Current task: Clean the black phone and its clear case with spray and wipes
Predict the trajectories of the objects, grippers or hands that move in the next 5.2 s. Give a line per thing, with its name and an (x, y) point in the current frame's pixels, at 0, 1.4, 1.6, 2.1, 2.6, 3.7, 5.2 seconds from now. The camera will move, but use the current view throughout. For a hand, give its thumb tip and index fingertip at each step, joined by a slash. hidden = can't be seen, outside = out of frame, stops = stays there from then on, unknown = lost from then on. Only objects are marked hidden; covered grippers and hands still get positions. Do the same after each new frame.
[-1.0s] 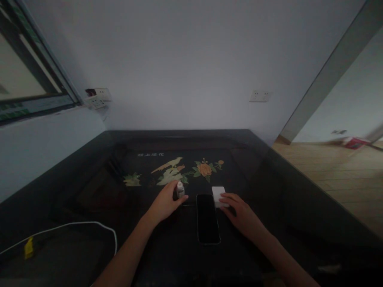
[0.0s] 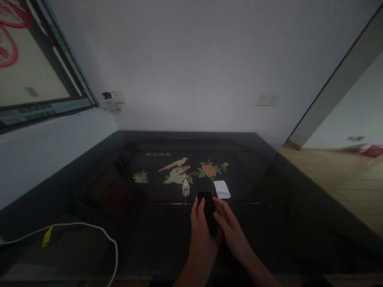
white folded wipe: (222, 189) hidden hidden (226, 198) stops
left hand: (217, 228)/(204, 200) (211, 213)/(197, 211) (218, 225)/(197, 201) (216, 203)/(201, 194) (190, 195)/(179, 189) (214, 204)/(198, 195) (214, 202)/(197, 190)
right hand: (217, 211)/(213, 200) (206, 195)/(207, 193) (208, 191)/(207, 194) (223, 188)/(217, 190) (221, 188)/(215, 189) (224, 184)/(220, 185) (221, 186)/(217, 187)

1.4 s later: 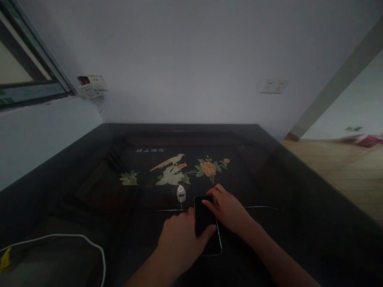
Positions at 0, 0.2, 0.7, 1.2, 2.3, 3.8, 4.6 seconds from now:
left hand: (212, 227)/(196, 222) (221, 240)/(195, 209) (218, 211)/(199, 199) (186, 203)/(173, 196) (216, 214)/(197, 201) (215, 210)/(195, 195) (196, 212)/(195, 206)
right hand: (206, 201)/(207, 198) (208, 197)/(207, 200) (225, 191)/(219, 194) (223, 192)/(216, 194) (227, 189)/(222, 189) (224, 192)/(218, 192) (211, 220)/(212, 214)

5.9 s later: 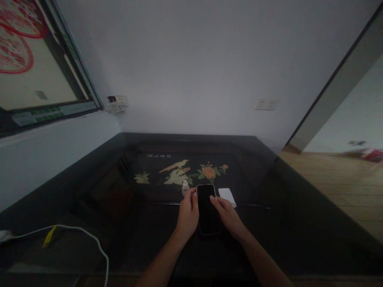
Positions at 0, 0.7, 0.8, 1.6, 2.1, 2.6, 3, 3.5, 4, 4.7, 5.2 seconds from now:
black smartphone: (208, 210) (208, 214) (208, 214) (210, 206) (205, 204) (206, 213) (209, 209) (222, 207) (228, 211) (218, 211) (218, 216)
clear patterned phone case: (208, 210) (208, 214) (208, 214) (207, 205) (203, 203) (205, 211) (205, 212) (211, 240) (209, 229) (210, 229) (198, 222)
left hand: (196, 193)/(200, 189) (193, 191)/(199, 192) (193, 191)/(199, 192) (202, 197)/(203, 201) (206, 200)/(207, 190) (201, 198)/(202, 197) (197, 199)/(199, 196) (204, 212)/(198, 206) (205, 208)/(210, 197) (224, 260)/(210, 209) (200, 247)/(198, 213)
right hand: (210, 196)/(206, 204) (209, 200)/(204, 207) (209, 200)/(204, 206) (208, 208)/(212, 188) (208, 208)/(206, 189) (209, 211)/(204, 192) (216, 209)/(209, 195) (230, 189)/(213, 193) (225, 188)/(218, 190) (211, 202)/(222, 195) (210, 203)/(220, 197)

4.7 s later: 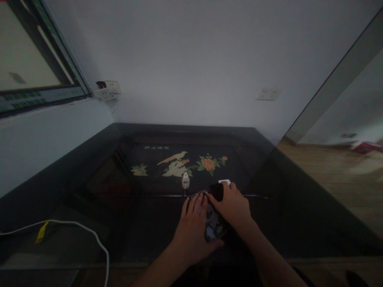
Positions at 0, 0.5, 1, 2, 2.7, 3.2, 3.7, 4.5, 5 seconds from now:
black smartphone: (219, 203) (219, 207) (218, 209) (221, 210) stops
clear patterned phone case: (211, 221) (199, 213) stops
white spray pump top: (186, 175) (186, 175) (186, 175) (186, 175) (185, 175) (193, 177) (194, 178) (194, 175) (194, 175)
white folded wipe: (224, 183) (224, 183) (224, 183) (225, 187) (220, 178) (217, 178) (222, 180) (223, 181) hidden
left hand: (225, 249)/(211, 201) (201, 238)/(199, 205) (199, 236)/(199, 203) (199, 236)/(199, 204) (193, 185)/(189, 176) (197, 184)/(195, 179) (198, 185)/(197, 177) (196, 183)/(198, 173) (196, 183)/(197, 172)
right hand: (212, 194)/(222, 187) (211, 195)/(221, 188) (210, 195)/(220, 189) (228, 185)/(230, 187) (225, 174)/(226, 174) (203, 178)/(205, 174) (196, 174)/(197, 175) (193, 176)/(192, 173) (194, 177)/(192, 166)

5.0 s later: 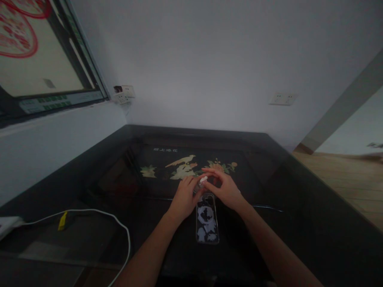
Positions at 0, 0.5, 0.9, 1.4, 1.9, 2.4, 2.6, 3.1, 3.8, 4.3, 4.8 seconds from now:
small clear spray bottle: (198, 187) (199, 189) (199, 189) (199, 190) (199, 189) (194, 185) (189, 185) stops
white spray pump top: (203, 180) (205, 181) (205, 182) (205, 182) (207, 181) (227, 164) (237, 166) (236, 174) (239, 174) (239, 174) (235, 176)
white folded wipe: hidden hidden hidden hidden hidden (231, 186) (231, 186) (231, 186) (233, 186) (223, 184) (226, 188)
left hand: (205, 189)/(207, 178) (205, 191)/(207, 181) (205, 191)/(207, 181) (205, 191)/(207, 181) (206, 192)/(208, 181) (199, 187)/(197, 182) (194, 186)/(192, 183) (193, 185)/(189, 177) (227, 179)/(232, 177) (220, 182)/(221, 178) (220, 183)/(224, 181)
right hand: (204, 182)/(202, 170) (204, 186)/(202, 178) (203, 185)/(203, 182) (203, 186)/(204, 183) (204, 185)/(203, 181) (225, 167)/(222, 159) (238, 167)/(234, 159) (237, 174)/(235, 172) (240, 173)/(237, 172) (241, 172)/(238, 172) (238, 174)/(236, 174)

